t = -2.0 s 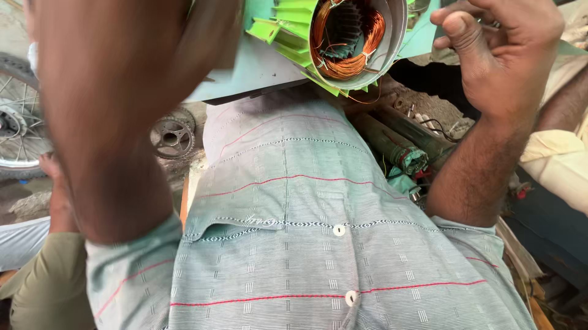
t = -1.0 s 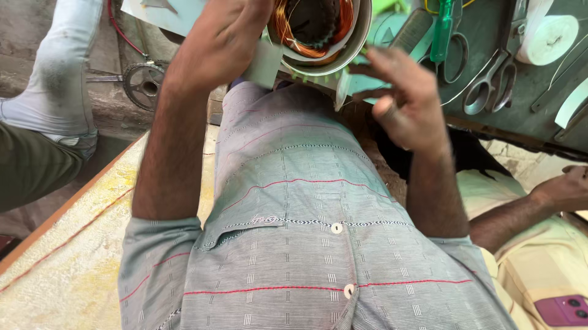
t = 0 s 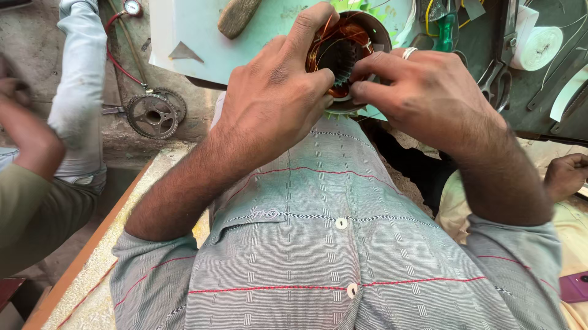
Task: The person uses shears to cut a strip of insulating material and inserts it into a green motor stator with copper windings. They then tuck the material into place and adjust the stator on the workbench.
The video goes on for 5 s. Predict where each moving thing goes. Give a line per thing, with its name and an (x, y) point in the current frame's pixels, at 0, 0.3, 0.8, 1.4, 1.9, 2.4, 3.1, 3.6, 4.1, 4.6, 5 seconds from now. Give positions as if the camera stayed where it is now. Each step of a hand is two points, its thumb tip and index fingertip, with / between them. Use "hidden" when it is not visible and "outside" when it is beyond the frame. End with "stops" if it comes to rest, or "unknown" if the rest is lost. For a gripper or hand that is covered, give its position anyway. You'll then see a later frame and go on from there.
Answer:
green motor stator with copper windings: (345, 60) (339, 63) (345, 60) (358, 62) (371, 73) (376, 81) (379, 78) (335, 78) stops
gray-brown insulating strip: hidden hidden hidden (245, 100) hidden hidden hidden (311, 119) (359, 163) (370, 82) (437, 67)
left hand: (322, 96)/(310, 91) (314, 95)/(303, 96) (316, 94)/(304, 93) (328, 94)/(321, 91) (355, 112)/(338, 87) (364, 118)/(355, 86) (366, 121)/(354, 85) (371, 121)/(366, 54) (370, 147)/(366, 105) (337, 87)/(327, 40) (283, 66)/(277, 42)
right hand: (374, 99)/(358, 89) (372, 105)/(363, 95) (374, 110)/(362, 99) (392, 72)/(403, 67) (391, 91)/(399, 87) (397, 82)/(403, 93) (396, 79)/(403, 94) (399, 96)/(427, 99) (322, 148)/(337, 131) (356, 115)/(384, 89) (413, 101)/(465, 35)

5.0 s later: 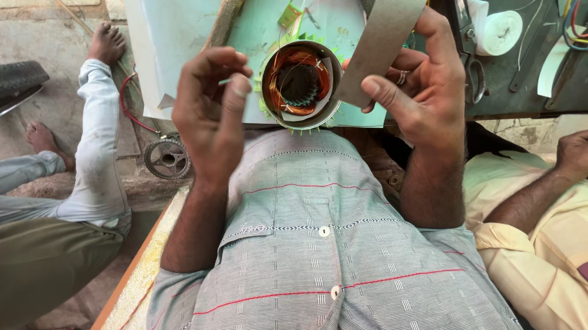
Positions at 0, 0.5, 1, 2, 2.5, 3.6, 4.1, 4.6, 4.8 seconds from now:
gray-brown insulating strip: (380, 48) (438, 74) (477, 78) (511, 54) (529, 51) (520, 52) (517, 52) (526, 70) (528, 72)
large metal shears: (467, 41) (476, 59) (481, 69) (482, 122) (472, 135) (456, 131) (452, 132) (458, 128) (457, 129)
left hand: (245, 73)/(236, 55) (406, 119)/(455, 56) (446, 120)/(482, 57) (491, 75)/(531, 5) (506, 68)/outside (502, 67)/outside (497, 68)/outside (496, 96)/(544, 18) (499, 98)/(550, 18)
right hand: (366, 81)/(399, 15) (467, 88)/(491, 60) (468, 101)/(499, 78) (461, 174)/(456, 159) (511, 226)/(447, 174) (470, 214)/(443, 174) (454, 207)/(443, 176) (463, 209)/(442, 166) (462, 210)/(442, 170)

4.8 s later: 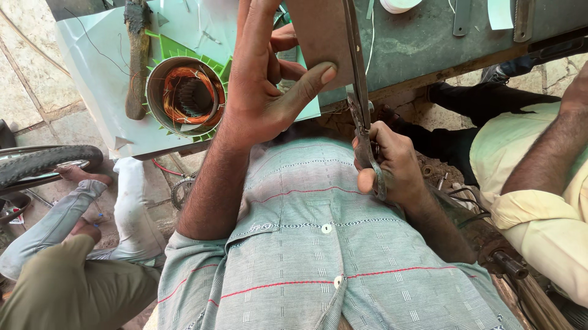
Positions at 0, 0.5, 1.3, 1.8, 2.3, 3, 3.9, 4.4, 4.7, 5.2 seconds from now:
gray-brown insulating strip: (321, 35) (319, 34) (283, 36) (258, 54) (259, 53) (223, 74) (159, 138) (175, 128) (242, 38) (302, 22)
large metal shears: (358, 103) (359, 100) (371, 72) (382, 26) (319, 17) stops
left hand: (330, 66)/outside (327, 65)/outside (300, 61)/outside (274, 84)/(221, 26) (235, 148)/(203, 94) (103, 127)/(102, 87) (80, 216)/(75, 206) (93, 161)/(75, 143) (132, 174)/(128, 156) (78, 214)/(104, 192)
right hand: (361, 185)/(361, 148) (357, 181)/(364, 148) (359, 130)/(384, 113) (373, 61)/(402, 43) (253, 74)/(263, 70) (222, 81)/(233, 78) (180, 139)/(134, 121) (161, 113)/(158, 97) (225, 35)/(235, 40) (297, 5)/(297, 13)

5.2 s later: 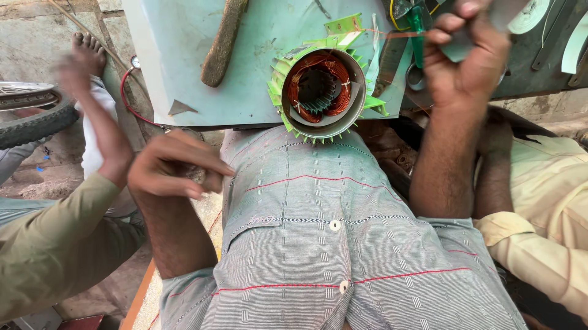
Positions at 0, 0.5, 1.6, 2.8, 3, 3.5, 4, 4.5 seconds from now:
green motor stator with copper windings: (322, 92) (322, 92) (322, 92) (330, 85) (331, 85) (329, 90) (325, 84) (324, 76)
gray-brown insulating strip: (482, 23) (530, 190) hidden (362, 27) (384, 25) (482, 36) (508, 51) (527, 61)
left hand: (198, 193)/(225, 167) (263, 70)/(260, 46) (244, 155)/(256, 157) (304, 131)/(278, 46) (307, 128)/(285, 45) (313, 136)/(292, 44) (323, 125)/(296, 42) (326, 114)/(295, 42)
right hand: (488, 3)/(482, 11) (525, 144)/(524, 131) unknown

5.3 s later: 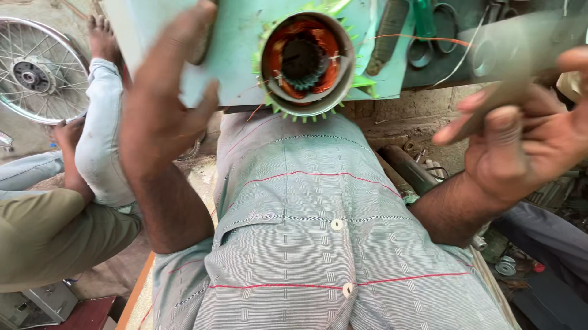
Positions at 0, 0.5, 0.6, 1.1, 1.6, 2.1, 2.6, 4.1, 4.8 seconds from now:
gray-brown insulating strip: (510, 78) (318, 100) (328, 113) (306, 95) (299, 95) (311, 89) (311, 90) (313, 90) (326, 101)
left hand: (225, 90)/(208, 16) (255, 102)/(249, 44) (167, 89)/(186, 47) (259, 158)/(257, 123) (296, 169)/(269, 88) (289, 168)/(266, 86) (286, 172)/(267, 89) (286, 172)/(267, 83) (281, 179)/(272, 100)
right hand: (500, 102)/(557, 55) (361, 105)/(346, 96) (351, 112)/(339, 102) (325, 100)/(309, 92) (325, 102)/(298, 90) (343, 83)/(357, 54) (338, 86)/(330, 73) (328, 97)/(330, 77) (342, 107)/(340, 90)

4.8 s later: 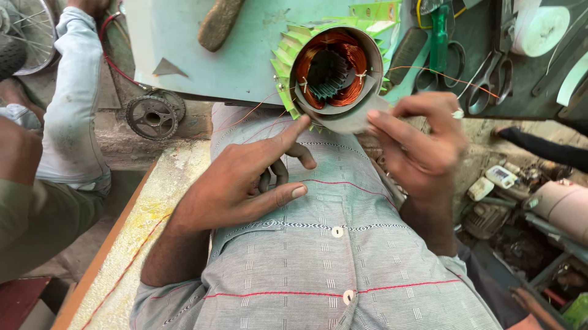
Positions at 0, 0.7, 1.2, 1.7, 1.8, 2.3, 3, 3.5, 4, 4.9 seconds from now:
green motor stator with copper windings: (333, 72) (333, 72) (333, 72) (333, 72) (333, 72) (333, 72) (345, 100) (346, 88) (345, 101) (349, 86)
gray-brown insulating strip: (354, 119) (377, 169) (389, 51) (409, 42) (408, 42) (381, 44) (349, 60) (354, 40) (348, 51) (354, 48)
left hand: (302, 193)/(306, 113) (331, 196)/(328, 174) (274, 154)/(266, 144) (274, 141)/(264, 124) (273, 139)/(264, 122) (273, 133)/(264, 117) (345, 162)/(293, 69) (327, 136)/(291, 41) (357, 118)/(324, 70) (318, 88)/(309, 69)
right hand: (367, 127)/(372, 112) (386, 165)/(393, 170) (404, 67)/(407, 56) (426, 54)/(423, 48) (424, 52)/(426, 49) (388, 61)/(404, 52) (379, 59)/(373, 59) (381, 57)/(379, 43) (375, 59)/(373, 45) (380, 42)/(369, 43)

